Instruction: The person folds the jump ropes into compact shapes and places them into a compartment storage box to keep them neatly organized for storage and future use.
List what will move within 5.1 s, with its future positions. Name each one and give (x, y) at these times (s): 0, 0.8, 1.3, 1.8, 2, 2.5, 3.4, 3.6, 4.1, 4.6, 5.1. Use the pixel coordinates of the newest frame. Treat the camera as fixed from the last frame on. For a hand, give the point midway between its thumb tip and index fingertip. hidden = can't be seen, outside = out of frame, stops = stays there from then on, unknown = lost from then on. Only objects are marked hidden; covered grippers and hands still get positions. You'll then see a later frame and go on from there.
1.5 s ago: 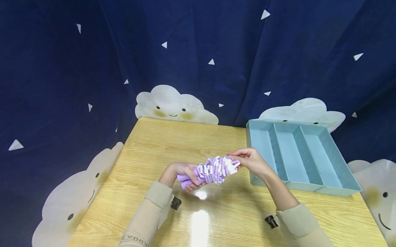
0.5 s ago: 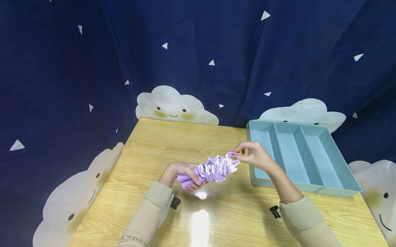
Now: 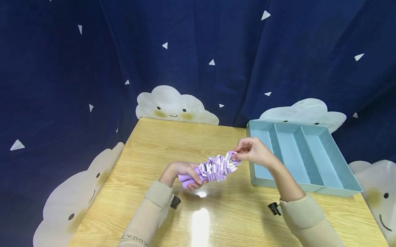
purple and white beaded jump rope: (210, 170) (206, 168) (205, 167) (206, 166) (207, 166) (206, 165) (205, 164) (204, 164) (204, 165) (205, 167) (207, 167)

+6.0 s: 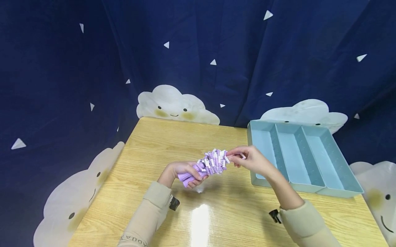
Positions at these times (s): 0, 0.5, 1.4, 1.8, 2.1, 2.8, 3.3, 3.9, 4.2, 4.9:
purple and white beaded jump rope: (206, 167) (207, 166) (207, 165) (206, 166) (206, 167) (207, 166) (208, 165) (209, 164) (210, 164) (216, 159)
left hand: (203, 179) (205, 178) (204, 178) (204, 179) (205, 180) (205, 179) (206, 178) (205, 177) (205, 177) (216, 172)
right hand: (230, 158) (230, 153) (230, 150) (229, 155) (228, 157) (229, 155) (230, 149) (232, 148) (235, 145) (259, 136)

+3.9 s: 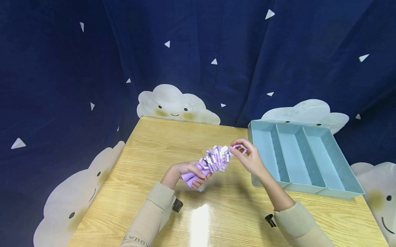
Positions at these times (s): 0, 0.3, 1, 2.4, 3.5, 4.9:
purple and white beaded jump rope: (210, 165) (210, 164) (217, 159) (250, 152) (264, 150) (268, 153)
left hand: (206, 177) (206, 178) (216, 172) (253, 164) (269, 160) (278, 163)
right hand: (233, 148) (236, 145) (260, 137) (287, 149) (286, 160) (286, 161)

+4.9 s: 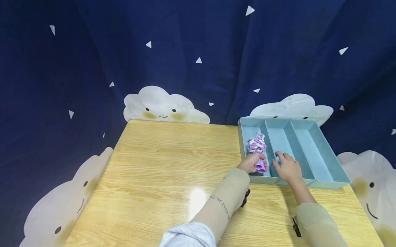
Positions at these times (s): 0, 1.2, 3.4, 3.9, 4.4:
left hand: (267, 159) (267, 161) (257, 158) (256, 156) unknown

